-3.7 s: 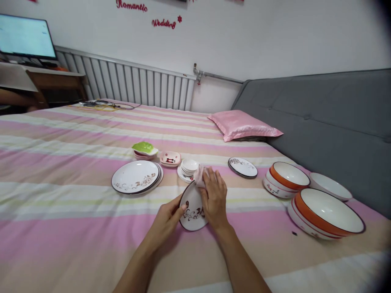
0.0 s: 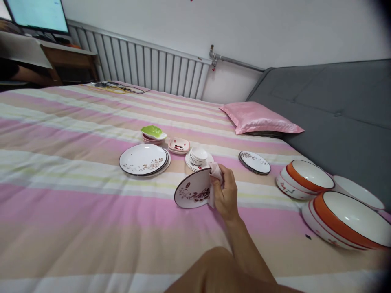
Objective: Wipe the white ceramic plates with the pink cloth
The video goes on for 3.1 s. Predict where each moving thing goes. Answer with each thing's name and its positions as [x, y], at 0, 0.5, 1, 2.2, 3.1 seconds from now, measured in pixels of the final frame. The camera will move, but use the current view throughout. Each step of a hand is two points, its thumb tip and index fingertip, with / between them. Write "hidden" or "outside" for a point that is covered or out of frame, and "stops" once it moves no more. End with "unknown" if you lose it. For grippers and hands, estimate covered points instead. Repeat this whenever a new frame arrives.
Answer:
white floral ceramic plate: [194, 189] [195, 188] [200, 174] hidden [202, 183]
pink cloth: [214, 179] [214, 179] [216, 171] [220, 183] [224, 199]
right hand: [215, 176]/[215, 165] [216, 177]/[215, 165] [217, 176]/[215, 164] [220, 181]/[215, 180] [231, 170]/[227, 184]

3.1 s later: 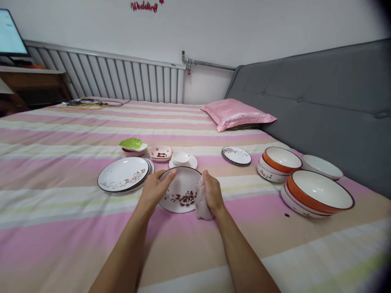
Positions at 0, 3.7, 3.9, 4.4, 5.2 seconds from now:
white floral ceramic plate: [181, 190] [186, 191] [188, 189] [185, 181] [186, 181]
right hand: [205, 172]/[205, 186] [201, 179]/[207, 168] [200, 178]/[207, 168] [202, 173]/[207, 174] [199, 178]/[206, 171]

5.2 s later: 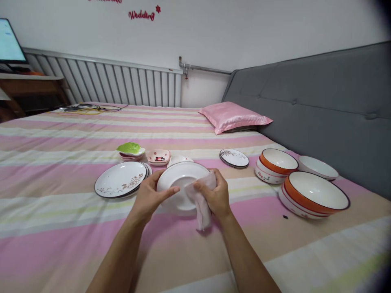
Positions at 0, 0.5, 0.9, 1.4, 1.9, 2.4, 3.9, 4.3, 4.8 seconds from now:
white floral ceramic plate: [183, 186] [173, 201] [177, 204] [171, 281] [173, 268] [168, 277] [165, 266] [161, 261] [155, 258]
pink cloth: [202, 202] [192, 210] [194, 198] [169, 242] [181, 239] outside [138, 245] outside [164, 250]
left hand: [180, 188]/[175, 172] [181, 203]/[182, 185] [181, 206]/[174, 194] [159, 249]/[159, 247] [147, 242]/[146, 234] [137, 241]/[153, 234] [108, 256]/[142, 230] [110, 255]/[147, 236] [111, 254]/[148, 229]
right hand: [196, 183]/[203, 176] [197, 183]/[193, 174] [190, 196]/[193, 181] [171, 236]/[169, 219] [193, 255]/[187, 240] outside [131, 256]/[135, 231] outside [168, 271]/[171, 241]

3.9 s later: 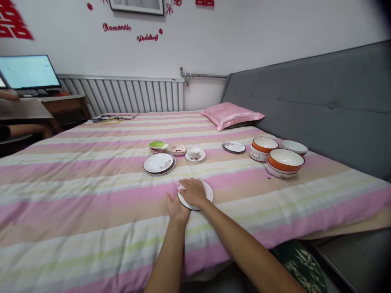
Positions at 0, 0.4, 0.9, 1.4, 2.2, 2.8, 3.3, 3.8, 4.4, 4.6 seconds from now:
white floral ceramic plate: [198, 196] [196, 190] [192, 193] [191, 194] [192, 193] [192, 192] [194, 187] [194, 194] stops
pink cloth: [182, 187] [189, 203] [196, 189] [185, 182] [182, 180] [203, 187] [177, 195] [176, 182] [202, 185] [201, 183]
right hand: [180, 190]/[179, 182] [190, 210]/[181, 205] [200, 195]/[199, 186] [188, 181]/[184, 178] [187, 179]/[182, 177] [206, 195]/[202, 185] [182, 202]/[175, 195] [181, 181]/[177, 182] [203, 180]/[198, 177] [207, 187]/[202, 179]

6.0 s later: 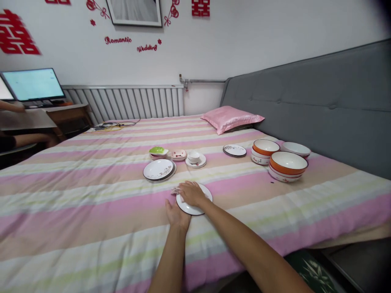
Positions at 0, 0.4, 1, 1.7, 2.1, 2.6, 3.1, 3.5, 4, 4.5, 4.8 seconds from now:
white floral ceramic plate: [194, 200] [193, 200] [191, 195] [184, 187] [191, 192] [205, 207] [205, 206] [198, 202] [188, 195] [181, 190] [188, 187]
pink cloth: [177, 191] [187, 181] [204, 195] [193, 197] [201, 188] [191, 200] [185, 204] [192, 190] [197, 196] [185, 202] [198, 193]
left hand: [168, 197]/[181, 187] [188, 196]/[181, 187] [184, 194]/[185, 187] unknown
right hand: [180, 191]/[177, 188] [192, 180]/[190, 183] [201, 175]/[200, 181] [205, 178]/[201, 176] [196, 166]/[198, 172] [176, 186]/[188, 185] [169, 200]/[183, 197] [185, 173]/[192, 178] [199, 172]/[200, 180] [201, 185]/[198, 190] [211, 174]/[204, 177]

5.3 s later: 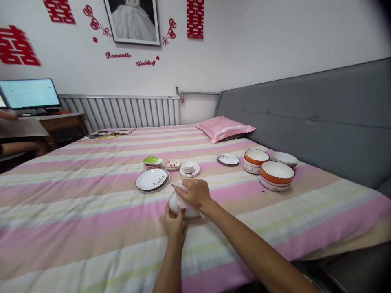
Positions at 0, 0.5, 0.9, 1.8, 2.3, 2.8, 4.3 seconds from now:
white floral ceramic plate: [182, 205] [186, 203] [185, 208] [187, 199] [199, 175] [201, 185] [201, 187]
pink cloth: [182, 196] [174, 206] [177, 199] [200, 205] [212, 175] [212, 178] [199, 177]
left hand: [183, 205]/[171, 197] [177, 209]/[162, 199] [175, 206]/[167, 199] [180, 200]/[173, 200] [198, 169]/[197, 171] [201, 179]/[199, 179] [203, 182]/[202, 180]
right hand: [176, 187]/[185, 189] [170, 193]/[163, 185] [172, 188]/[176, 187] [206, 181]/[201, 181] [210, 159]/[205, 162] [210, 164]/[207, 164] [200, 176]/[194, 175]

